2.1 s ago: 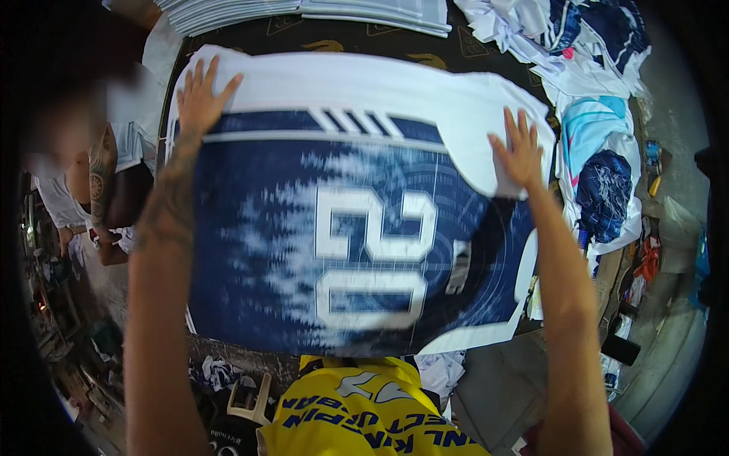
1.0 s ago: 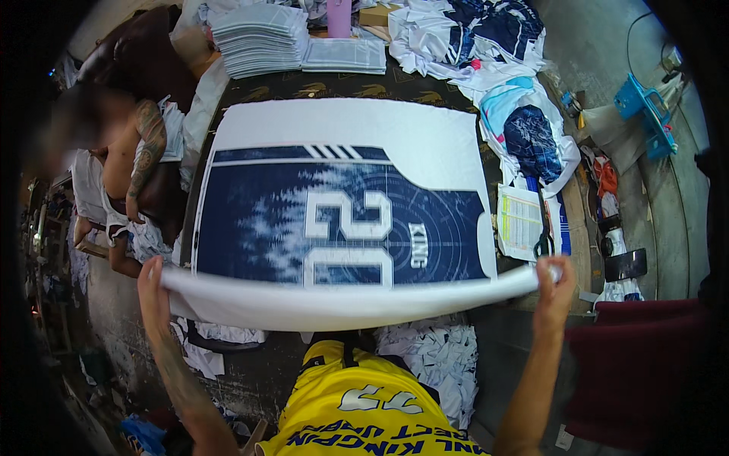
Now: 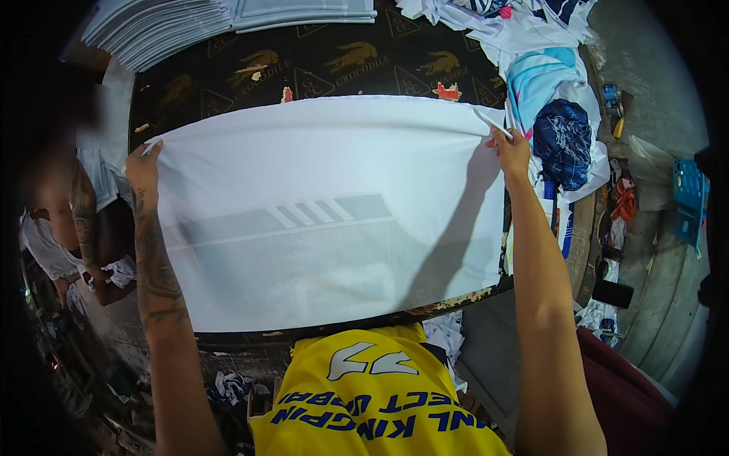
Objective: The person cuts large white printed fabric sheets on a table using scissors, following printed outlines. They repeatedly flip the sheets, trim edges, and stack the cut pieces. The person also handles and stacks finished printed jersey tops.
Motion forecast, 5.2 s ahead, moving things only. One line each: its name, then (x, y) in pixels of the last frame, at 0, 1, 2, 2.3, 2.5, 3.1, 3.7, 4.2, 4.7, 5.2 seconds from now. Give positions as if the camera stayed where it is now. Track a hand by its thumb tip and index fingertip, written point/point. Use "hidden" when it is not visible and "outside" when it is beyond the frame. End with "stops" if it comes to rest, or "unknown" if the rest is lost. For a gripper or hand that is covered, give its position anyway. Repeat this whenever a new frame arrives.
navy and white jersey sheet with number 20: (330, 217) (379, 252) (415, 298) (305, 288) (383, 359) stops
navy and white jersey sheet with blue graphic: outside outside outside outside outside outside hidden (400, 290) (294, 415) (342, 378)
left hand: (159, 139)/(149, 143) (412, 181)/(416, 146) (299, 289)/(268, 276) (242, 316)/(213, 310) (193, 246)/(177, 230) (147, 172)/(138, 159) (243, 110)/(228, 82) (236, 284)/(280, 201) outside (210, 413)/(188, 396)
right hand: (493, 129)/(493, 138) (454, 275)/(464, 276) (444, 186)/(456, 151) (450, 201)/(457, 166) (425, 182)/(419, 153) (468, 68)/(476, 72) unknown

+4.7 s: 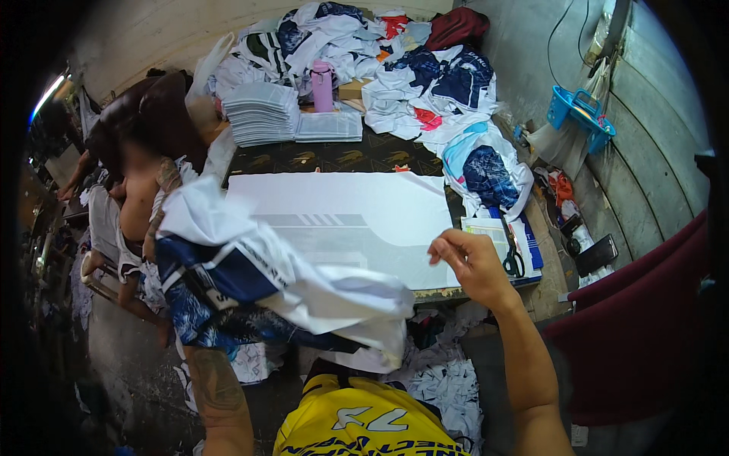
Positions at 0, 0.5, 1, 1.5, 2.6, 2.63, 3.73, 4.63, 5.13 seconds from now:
navy and white jersey sheet with blue graphic: (268, 279) (315, 295) (271, 315) (293, 317) (319, 248) (319, 248) (338, 281) (337, 250) (338, 242)
left hand: (199, 218)/(222, 206) (196, 297)/(190, 281) (178, 294)/(176, 286) (144, 255)/(145, 253) (231, 186)/(231, 181) (231, 184)/(232, 179) (233, 368)/(236, 365) (248, 192)/(242, 194) (262, 192)/(252, 183)
right hand: (423, 246)/(420, 252) (424, 250)/(414, 260) (428, 325)/(424, 310) (432, 315)/(419, 306) (448, 180)/(451, 174) (445, 180)/(448, 175) (444, 368)/(446, 366) (444, 203)/(449, 215) (442, 193)/(450, 197)

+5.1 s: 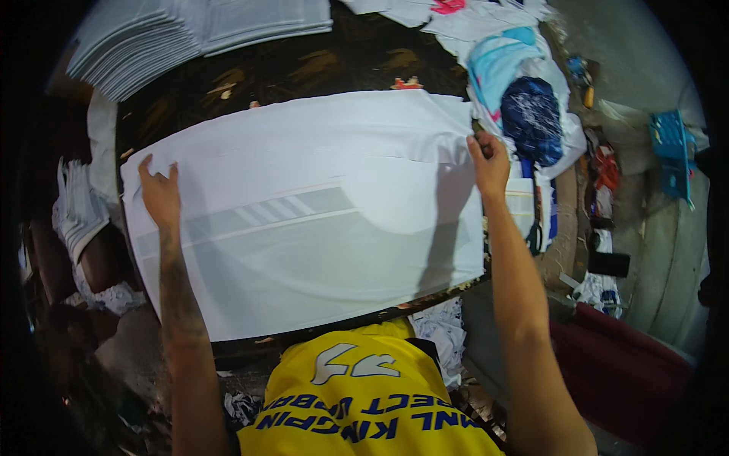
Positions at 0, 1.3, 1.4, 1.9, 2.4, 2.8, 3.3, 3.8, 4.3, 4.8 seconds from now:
navy and white jersey sheet with blue graphic: (313, 217) (279, 225) (278, 225) (279, 211) (267, 228) (287, 231) (285, 230) (321, 214) (385, 219) (377, 209)
left hand: (174, 165)/(155, 157) (181, 315)/(176, 319) (180, 311)/(179, 318) (156, 220)/(151, 210) (175, 325)/(173, 330) (168, 322)/(163, 325) (164, 327)/(161, 326) (227, 282)/(193, 267) (436, 165)/(442, 162) (439, 251)/(437, 229)
right hand: (471, 139)/(479, 141) (483, 246)/(493, 251) (484, 245)/(495, 251) (490, 252)/(498, 255) (508, 241)/(512, 245) (511, 247)/(515, 252) (505, 254)/(510, 258) (471, 274)/(475, 268) (474, 288)/(477, 294) (463, 262)/(472, 273)

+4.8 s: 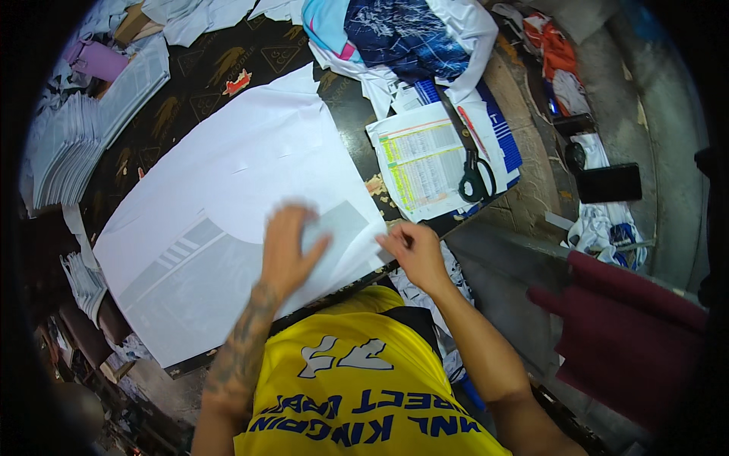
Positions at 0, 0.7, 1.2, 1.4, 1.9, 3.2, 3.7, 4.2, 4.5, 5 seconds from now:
navy and white jersey sheet with blue graphic: (239, 217) (239, 211) (258, 229) stops
large dark-handled scissors: (470, 160) (470, 160) (469, 158) (487, 188) (382, 305) (344, 285) (403, 261) (392, 254) (422, 244) (381, 180)
left hand: (327, 236)/(313, 213) (239, 332)/(237, 326) (292, 194)/(292, 183) (337, 261)/(333, 253) (340, 276)/(339, 271) (316, 280)/(328, 278) (334, 275)/(350, 259) (336, 275)/(349, 259) (354, 263)/(358, 242) (386, 250)/(369, 230)
right hand: (376, 238)/(396, 247) (387, 247)/(401, 253) (469, 177)/(480, 165) (472, 212)/(480, 209) (378, 347)/(390, 332) (307, 314)/(317, 330) (409, 300)/(430, 292) (400, 299)/(432, 294) (444, 280)/(470, 278) (435, 183)/(435, 156)

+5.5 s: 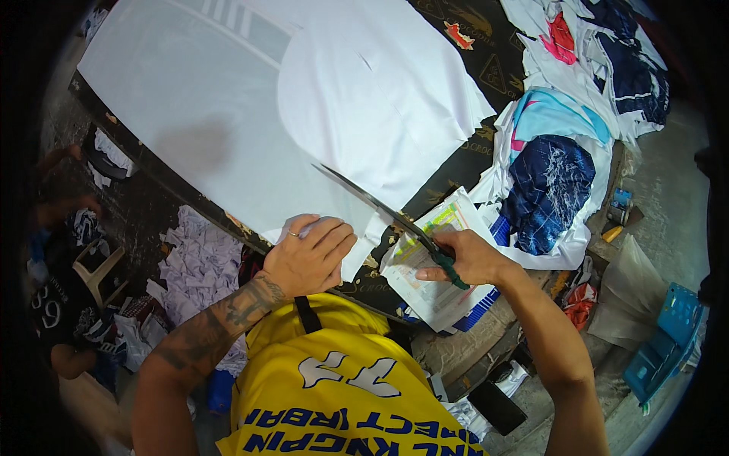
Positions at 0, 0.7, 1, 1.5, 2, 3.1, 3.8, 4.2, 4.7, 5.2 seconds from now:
large dark-handled scissors: (404, 225) (359, 217) (319, 215) (275, 177) (306, 155) (302, 39) (248, 3) outside outside (340, 208)
left hand: (337, 263)/(348, 236) (335, 271)/(349, 245) (220, 228)/(230, 220) (207, 233)/(223, 228) (231, 150)/(255, 126) (264, 127)/(280, 88) (266, 122)/(281, 90) (257, 133)/(277, 107) (271, 135)/(288, 115) (303, 10)/outside
right hand: (419, 279)/(446, 263) (354, 273)/(395, 263) (291, 270)/(332, 274) (224, 212)/(259, 248) (259, 204)/(281, 239) (296, 72)/(347, 68) (231, 25)/(288, 21) (211, 16)/outside outside (294, 233)/(296, 266)

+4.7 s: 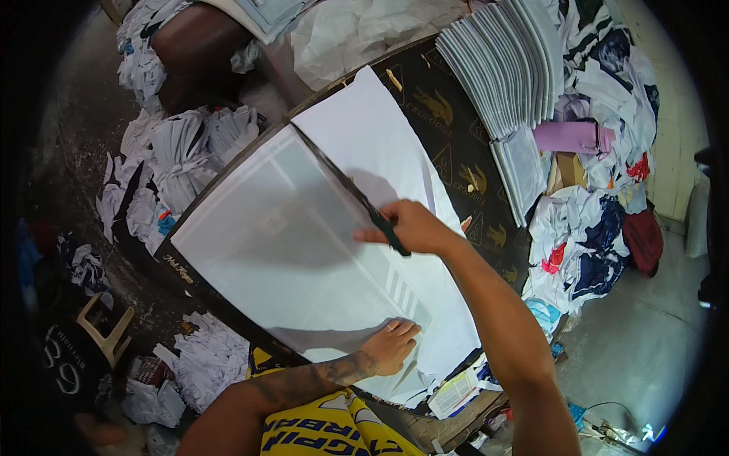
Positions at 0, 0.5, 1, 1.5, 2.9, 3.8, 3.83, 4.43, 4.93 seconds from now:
navy and white jersey sheet with blue graphic: (330, 245) (330, 245) (330, 245) (330, 245) (330, 245) (330, 245) (330, 245) (296, 200) (303, 204)
large dark-handled scissors: (360, 196) (417, 379) (343, 413) (313, 404) (366, 380) (445, 411) (446, 409) outside (391, 448)
large white fabric offcut: hidden (450, 289) outside hidden hidden hidden hidden hidden hidden
left hand: (399, 356)/(406, 342) (423, 260)/(427, 209) (411, 408)/(418, 401) (369, 378)/(374, 376) (371, 367)/(383, 365) (380, 448)/(383, 444) (379, 439)/(384, 433) (333, 199)/(323, 143) (386, 379)/(393, 375)
right hand: (355, 241)/(396, 238) (394, 392)/(392, 405) (321, 422)/(313, 430) (294, 415)/(286, 408) (361, 379)/(337, 386) (425, 420)/(415, 427) (424, 419)/(416, 425) outside outside

